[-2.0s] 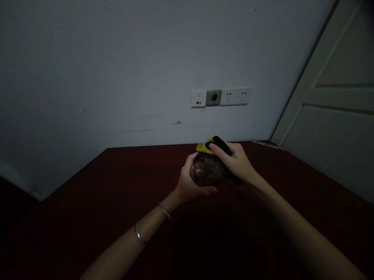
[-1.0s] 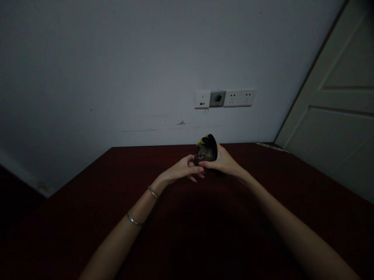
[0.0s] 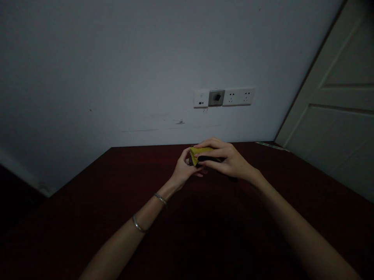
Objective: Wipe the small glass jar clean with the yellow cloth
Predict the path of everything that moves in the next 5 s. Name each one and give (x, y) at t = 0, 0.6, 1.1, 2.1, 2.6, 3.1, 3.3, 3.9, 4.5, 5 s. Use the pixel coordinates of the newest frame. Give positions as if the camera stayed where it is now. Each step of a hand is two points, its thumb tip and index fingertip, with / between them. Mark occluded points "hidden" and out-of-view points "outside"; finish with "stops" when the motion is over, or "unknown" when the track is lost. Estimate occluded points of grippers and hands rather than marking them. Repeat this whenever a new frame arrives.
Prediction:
small glass jar: (198, 161) (195, 158) (201, 160) (198, 157) (204, 166) (200, 161) (202, 163) (208, 154) (202, 157) (198, 161)
yellow and black cloth: (207, 156) (207, 152) (212, 152) (208, 152) (217, 155) (208, 155) (204, 152) (216, 143) (213, 149) (207, 155)
left hand: (207, 165)/(197, 150) (207, 167)/(194, 148) (212, 173)/(199, 149) (206, 166)/(199, 151) (211, 185)/(204, 151) (204, 163)/(199, 153) (201, 156)/(200, 157) (206, 168)/(203, 157) (207, 172)/(201, 150) (206, 168)/(199, 151)
right hand: (202, 164)/(192, 158) (202, 159)/(194, 151) (205, 150)/(199, 144) (206, 158)/(197, 151) (207, 151)/(204, 152) (205, 163)/(194, 147) (200, 176)/(194, 141) (204, 160)/(206, 136) (203, 162)/(198, 141) (203, 162)/(193, 154)

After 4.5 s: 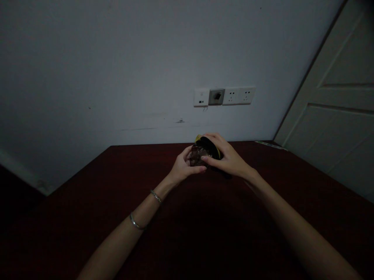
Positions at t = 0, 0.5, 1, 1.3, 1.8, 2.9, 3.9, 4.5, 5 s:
yellow and black cloth: (212, 147) (206, 153) (212, 146) (206, 150) (214, 148) (212, 151) (212, 148) (208, 149) (213, 148)
left hand: (206, 170)/(200, 148) (204, 166)/(198, 149) (208, 170)/(201, 149) (203, 163)/(198, 149) (208, 174)/(204, 149) (209, 174)/(201, 145) (207, 163)/(200, 149) (200, 153)/(200, 155) (208, 174)/(203, 152)
right hand: (202, 159)/(197, 139) (201, 159)/(192, 152) (212, 149)/(199, 140) (201, 158)/(195, 148) (210, 142)/(205, 140) (207, 156)/(200, 148) (208, 152)/(202, 144) (199, 166)/(198, 136) (205, 155)/(200, 142)

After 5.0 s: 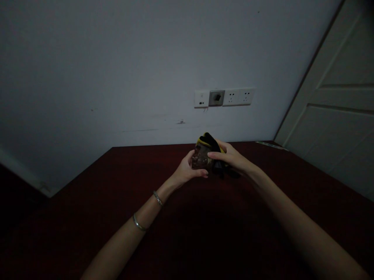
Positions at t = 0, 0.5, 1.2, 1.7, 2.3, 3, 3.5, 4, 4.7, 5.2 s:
yellow and black cloth: (214, 149) (215, 152) (213, 153) (205, 153) (211, 152) (213, 153) (212, 152) (209, 150) (215, 150) (214, 150)
left hand: (209, 174)/(204, 153) (208, 170)/(203, 153) (209, 174)/(200, 151) (204, 166)/(197, 151) (210, 173)/(200, 152) (207, 167)/(200, 153) (209, 168)/(201, 155) (205, 159)/(203, 158) (211, 171)/(205, 157) (209, 169)/(202, 152)
right hand: (206, 155)/(201, 143) (210, 142)/(205, 148) (207, 149)/(200, 145) (204, 159)/(195, 155) (208, 153)/(200, 149) (210, 148)/(202, 143) (206, 154)/(199, 144) (200, 169)/(197, 141) (208, 155)/(202, 145) (211, 150)/(201, 142)

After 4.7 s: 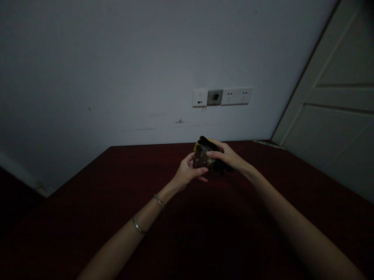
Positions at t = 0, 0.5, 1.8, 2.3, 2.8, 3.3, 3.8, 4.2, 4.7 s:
small glass jar: (203, 157) (202, 157) (195, 155) (202, 162) (195, 155) (197, 154) (202, 151) (201, 151) (196, 152)
yellow and black cloth: (212, 149) (211, 148) (205, 149) (214, 153) (207, 148) (205, 149) (213, 145) stops
left hand: (209, 170)/(203, 155) (207, 167)/(200, 151) (201, 164)/(191, 146) (208, 179)/(198, 149) (201, 165)/(193, 147) (199, 152)/(198, 154) (203, 166)/(198, 148) (205, 166)/(200, 147) (203, 166)/(196, 149)
right hand: (206, 153)/(200, 144) (209, 148)/(199, 140) (202, 155)/(195, 148) (205, 144)/(199, 148) (202, 158)/(195, 142) (197, 166)/(196, 137) (205, 148)/(203, 135) (205, 149)/(202, 136) (205, 150)/(199, 136)

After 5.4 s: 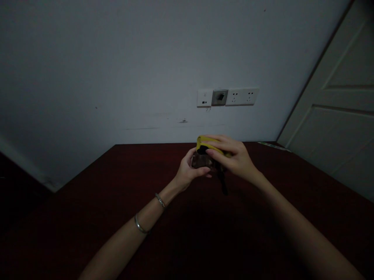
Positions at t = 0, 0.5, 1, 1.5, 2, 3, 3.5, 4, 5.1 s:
small glass jar: (202, 159) (202, 159) (208, 162) (205, 160) (202, 157) (200, 152) (200, 156) (202, 156) (204, 152)
yellow and black cloth: (213, 150) (214, 150) (220, 151) (219, 148) (221, 152) (219, 149) (217, 150) (210, 150) (217, 150)
left hand: (211, 170)/(204, 149) (211, 170)/(203, 149) (217, 181)/(206, 147) (215, 177)/(204, 146) (208, 176)/(203, 145) (205, 165)/(199, 145) (208, 166)/(200, 148) (205, 155)/(205, 156) (207, 164)/(201, 143)
right hand: (209, 152)/(201, 145) (208, 159)/(200, 149) (216, 144)/(207, 142) (214, 150)/(206, 143) (215, 145)/(208, 141) (214, 148)/(208, 141) (211, 146)/(204, 142) (200, 174)/(201, 137) (207, 152)/(203, 141)

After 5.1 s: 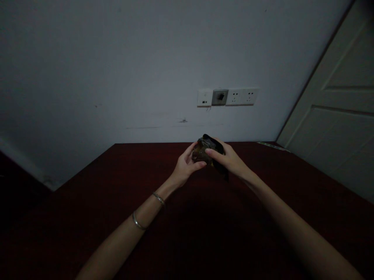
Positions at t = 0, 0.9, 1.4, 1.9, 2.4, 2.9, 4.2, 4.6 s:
small glass jar: (203, 151) (203, 158) (197, 155) (201, 156) (199, 149) (198, 155) (194, 159) (190, 157)
yellow and black cloth: (216, 149) (217, 147) (212, 150) (217, 146) (213, 147) (215, 147) (202, 165) (205, 163)
left hand: (206, 163)/(200, 142) (209, 169)/(203, 147) (206, 165)/(197, 145) (204, 166)/(199, 145) (199, 154)/(199, 144) (186, 146)/(205, 152) (184, 148)/(198, 154) (179, 147)/(196, 154)
right hand: (206, 151)/(202, 140) (211, 147)/(203, 141) (208, 159)/(199, 155) (210, 145)/(207, 133) (208, 153)/(202, 140) (210, 145)/(207, 134) (201, 170)/(190, 168) (201, 169)/(191, 167)

